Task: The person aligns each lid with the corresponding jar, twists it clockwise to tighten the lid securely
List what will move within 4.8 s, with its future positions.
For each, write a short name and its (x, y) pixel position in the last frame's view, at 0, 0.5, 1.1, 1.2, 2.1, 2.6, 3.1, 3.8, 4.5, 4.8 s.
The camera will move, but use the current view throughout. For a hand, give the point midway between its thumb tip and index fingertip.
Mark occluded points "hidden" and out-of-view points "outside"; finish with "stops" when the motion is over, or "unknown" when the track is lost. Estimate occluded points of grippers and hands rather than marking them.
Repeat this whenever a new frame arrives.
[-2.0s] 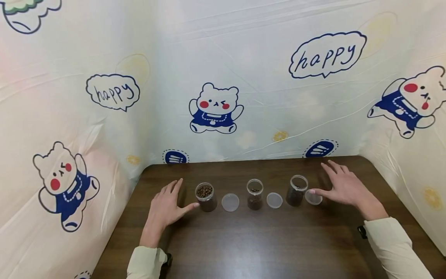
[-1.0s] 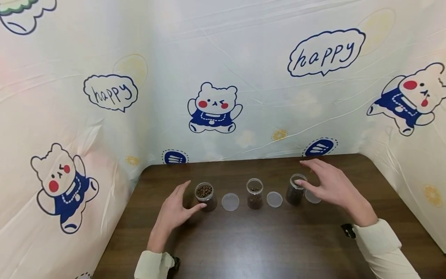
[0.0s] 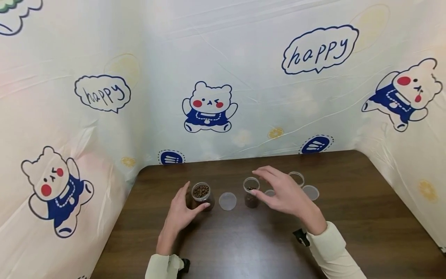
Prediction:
wide clear jar full of coffee beans: (203, 196) (203, 196) (203, 196) (203, 196) (202, 196) (203, 196) (203, 198) (205, 198) (214, 203) (222, 208)
wide translucent round lid: (227, 201) (227, 201) (227, 201) (227, 201) hidden hidden (222, 202) (223, 203) (237, 213) (246, 217)
left hand: (192, 193) (195, 194) (196, 193) (196, 192) (198, 194) (199, 196) (200, 198) (203, 197) (213, 202) (221, 208)
right hand: (246, 184) (225, 194) (212, 202) (213, 202) (215, 201) (216, 203) (215, 203) (216, 203) (228, 214) (238, 217)

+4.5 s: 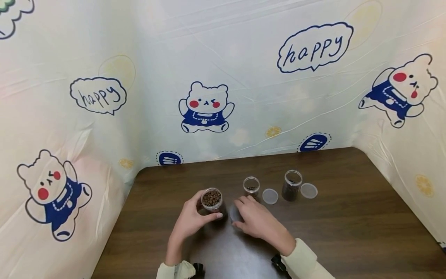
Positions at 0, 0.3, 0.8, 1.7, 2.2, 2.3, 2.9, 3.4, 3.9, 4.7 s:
wide clear jar full of coffee beans: (213, 203) (220, 208) (237, 214) (253, 220) stops
wide translucent round lid: (236, 212) (244, 217) (260, 220) (273, 221) (274, 222) (275, 221) (275, 218) (277, 211) (275, 214) (256, 216)
left hand: (211, 203) (220, 208) (236, 215) (251, 222) stops
right hand: (227, 214) (237, 217) (253, 218) (266, 222) (267, 223) (269, 223) (271, 221) (269, 210) (265, 215) (247, 217)

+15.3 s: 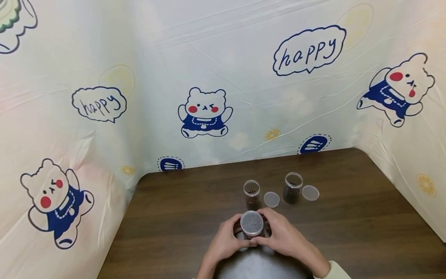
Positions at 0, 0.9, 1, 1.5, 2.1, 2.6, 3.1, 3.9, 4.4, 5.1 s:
wide clear jar full of coffee beans: (252, 228) (229, 218) (225, 216) (212, 208) (202, 204) stops
wide translucent round lid: (252, 222) (229, 211) (224, 209) (210, 202) (200, 198) stops
left hand: (248, 231) (224, 219) (220, 217) (204, 210) (194, 206) (192, 206) (191, 206) (187, 200) (203, 194) (228, 193)
right hand: (245, 228) (223, 217) (219, 215) (204, 208) (196, 203) (195, 202) (195, 203) (201, 193) (222, 191) (254, 190)

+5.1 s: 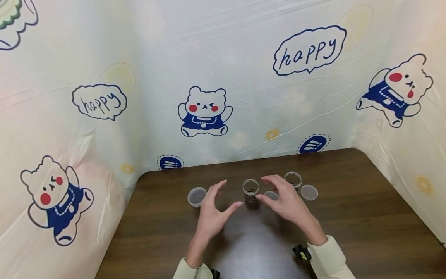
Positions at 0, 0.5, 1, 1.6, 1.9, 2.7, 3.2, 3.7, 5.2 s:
narrow clear jar partly filled with coffee beans: (251, 195) (251, 195) (252, 194) (251, 194) (251, 194) (251, 193) (251, 195) (250, 205) (251, 223)
small translucent round lid: (270, 198) (270, 198) (267, 199) (266, 199) (266, 199) (265, 199) (264, 202) (268, 212) (272, 227)
left hand: (227, 192) (236, 194) (244, 192) (247, 193) (248, 193) (248, 192) (247, 195) (248, 206) (249, 223)
right hand: (253, 189) (257, 195) (256, 196) (258, 197) (260, 199) (259, 200) (258, 201) (262, 213) (266, 229)

